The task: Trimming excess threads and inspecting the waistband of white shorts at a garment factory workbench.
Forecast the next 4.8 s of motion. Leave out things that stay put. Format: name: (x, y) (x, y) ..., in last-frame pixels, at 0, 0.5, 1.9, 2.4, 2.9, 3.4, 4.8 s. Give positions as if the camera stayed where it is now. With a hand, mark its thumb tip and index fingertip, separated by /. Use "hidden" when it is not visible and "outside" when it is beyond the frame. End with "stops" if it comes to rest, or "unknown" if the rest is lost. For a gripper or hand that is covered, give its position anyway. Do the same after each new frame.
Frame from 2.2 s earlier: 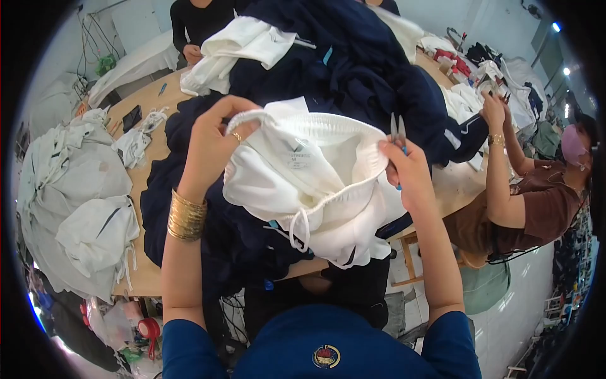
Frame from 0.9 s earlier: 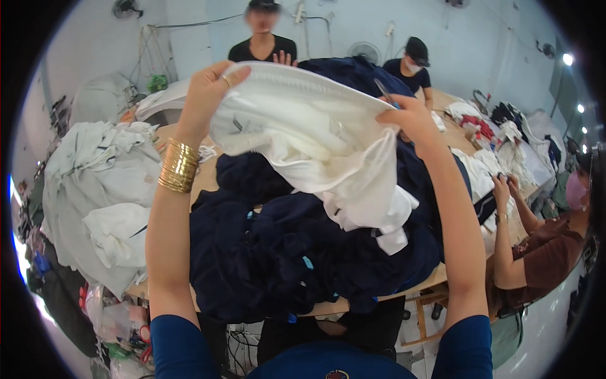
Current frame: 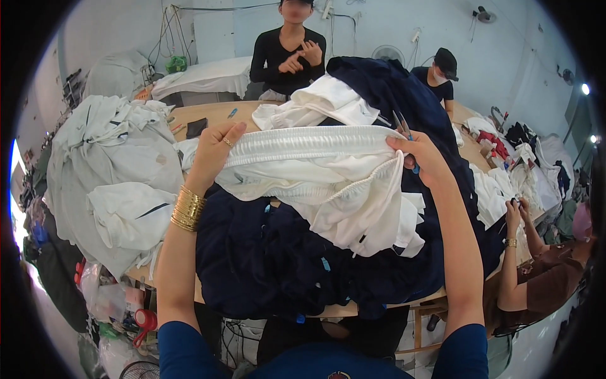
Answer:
white drawstring shorts: (327, 180) (352, 226) (353, 231) (354, 234) (334, 231) (327, 236) (348, 224)
blue-handled thread snips: (405, 135) (366, 185) (512, 188) (459, 145) (356, 258) (377, 251) (442, 190)
navy blue garment: (469, 213) (469, 213) (488, 237) (443, 189) hidden hidden hidden
left hand: (243, 123)/(247, 136) (330, 208)/(335, 181) (320, 207)/(318, 185) (311, 201)/(303, 204) (306, 211)/(296, 212) (307, 225)/(315, 227) (289, 157)/(295, 161)
right hand: (388, 137)/(393, 142) (365, 195)/(367, 183) (504, 187)/(511, 183) (449, 143)/(451, 141) (358, 254)/(334, 232) (376, 245)/(361, 224) (431, 207)/(418, 187)

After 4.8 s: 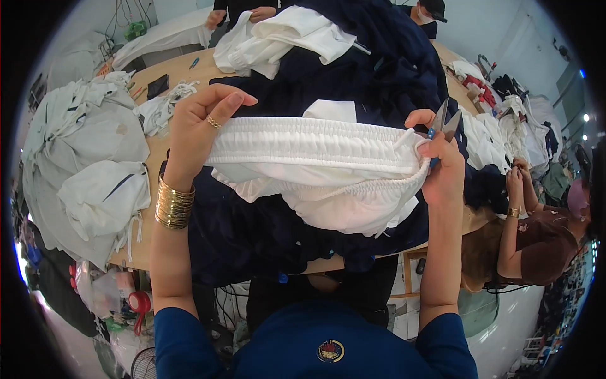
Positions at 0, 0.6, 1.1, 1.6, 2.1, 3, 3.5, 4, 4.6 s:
white drawstring shorts: (322, 171) (335, 179) (342, 197) (345, 193) (347, 191) (346, 190) (342, 194) stops
blue-handled thread snips: (441, 128) (455, 143) (413, 192) (382, 221) (365, 228) (382, 216) (370, 229) (364, 222) (359, 226)
left hand: (238, 93)/(248, 98) (275, 97)/(288, 107) (329, 175)/(325, 178) (348, 197)/(340, 195) (340, 202)/(333, 198) (337, 222)/(331, 199) (333, 215)/(331, 199) (334, 210)/(331, 200) (334, 202)/(331, 201)
right hand: (428, 148)/(410, 122) (440, 161)/(427, 131) (388, 187)/(392, 175) (352, 213)/(364, 197) (351, 230)/(365, 207) (360, 227)/(370, 204) (351, 230)/(363, 215) stops

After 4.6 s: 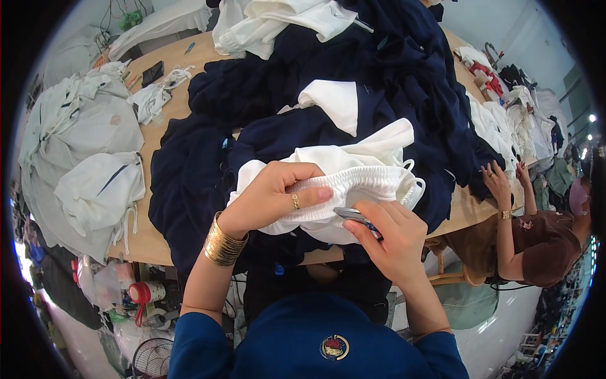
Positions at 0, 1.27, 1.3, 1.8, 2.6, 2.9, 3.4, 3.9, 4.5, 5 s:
white drawstring shorts: (339, 183) (332, 191) (331, 191) (333, 186) (329, 185) stops
blue-handled thread snips: (358, 219) (389, 240) (393, 226) (392, 178) (349, 198) (357, 200) (347, 201) (343, 202) (339, 203) (359, 196)
left hand: (330, 194)/(328, 191) (313, 158)/(325, 193) (314, 162)/(325, 194) (306, 196)/(298, 184) (320, 208)/(318, 193) (318, 205)/(316, 193) (317, 209)/(318, 195) stops
right hand: (351, 223)/(361, 209) (352, 236)/(353, 225) (352, 226)/(356, 214) (363, 183)/(377, 177) (340, 206)/(347, 165) (342, 210)/(352, 178) (344, 211)/(347, 188) (345, 212)/(346, 190) (344, 213)/(343, 188) (353, 205)/(356, 183)

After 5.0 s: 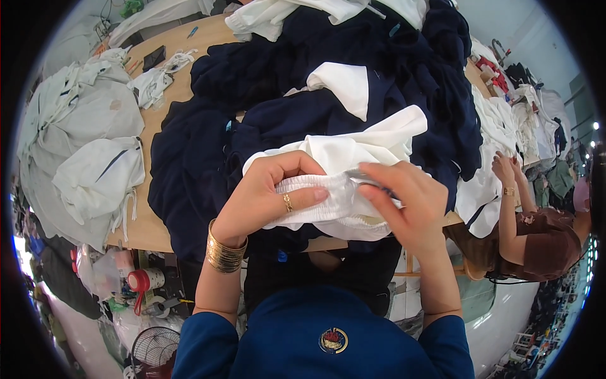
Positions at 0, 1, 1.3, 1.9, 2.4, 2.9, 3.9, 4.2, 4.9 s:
white drawstring shorts: (339, 172) (347, 179) (346, 179) (352, 178) (352, 176) (351, 174) (350, 172) (350, 172) (346, 175)
blue-handled thread snips: (371, 182) (360, 212) (356, 212) (366, 211) (381, 201) (366, 195) (370, 191) (368, 191) (379, 206)
left hand: (327, 195)/(323, 182) (310, 184)/(299, 172) (315, 189)/(303, 176) (311, 189)/(306, 178) (313, 186)/(310, 174) (308, 185)/(305, 174) (309, 185)/(306, 178) (307, 184)/(303, 175) (289, 170)/(297, 163)
right hand: (364, 191)/(368, 168) (352, 222)/(361, 200) (352, 222)/(359, 199) (355, 219)/(362, 200) (361, 201)/(373, 186) (354, 203)/(366, 184) (357, 198)/(368, 179) (356, 199)/(368, 179) (360, 206)/(371, 191)

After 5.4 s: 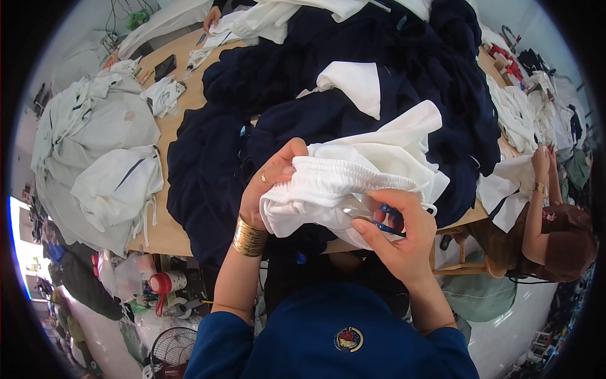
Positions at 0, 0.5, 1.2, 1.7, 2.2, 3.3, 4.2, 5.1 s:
white drawstring shorts: (355, 178) (340, 178) (364, 86) (411, 69) (421, 78) (328, 141) (308, 158) (323, 153)
blue-handled thread snips: (377, 218) (411, 136) (536, 27) hidden hidden (430, 186) (415, 154) (427, 186)
left hand: (287, 168)/(297, 163) (300, 131)/(308, 110) (244, 30)/(248, 21) outside outside (298, 193)/(302, 171) (200, 154)/(189, 143) (372, 188)/(370, 177)
right hand: (355, 222)/(371, 198) (377, 151)/(386, 129) (506, 21)/(510, 21) (554, 61)/(557, 56) unknown

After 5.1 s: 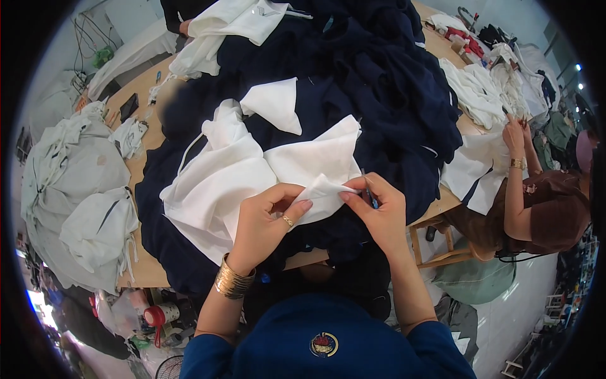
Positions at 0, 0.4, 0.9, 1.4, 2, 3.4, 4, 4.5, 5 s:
white drawstring shorts: (256, 180) (249, 174) (233, 192) (230, 195) (218, 186) (226, 187) (232, 189) (238, 183) (237, 186)
blue-handled thread snips: (369, 192) (373, 180) (300, 255) (312, 255) (270, 220) (274, 234) (283, 245) (282, 240) (326, 194)
left hand: (308, 205)/(307, 194) (293, 211)/(285, 188) (205, 219)/(199, 206) (234, 242)/(221, 234) (239, 224)/(217, 197) (239, 232)/(241, 231) (227, 248)/(225, 250) (225, 232)/(239, 210) (252, 200)/(254, 206)
right hand: (345, 197)/(348, 182) (338, 188)/(339, 181) (296, 244)/(287, 238) (293, 246)/(287, 235) (257, 223)/(245, 207) (267, 244)/(276, 229) (268, 253)/(283, 230) (277, 238)/(280, 226) (303, 206)/(306, 196)

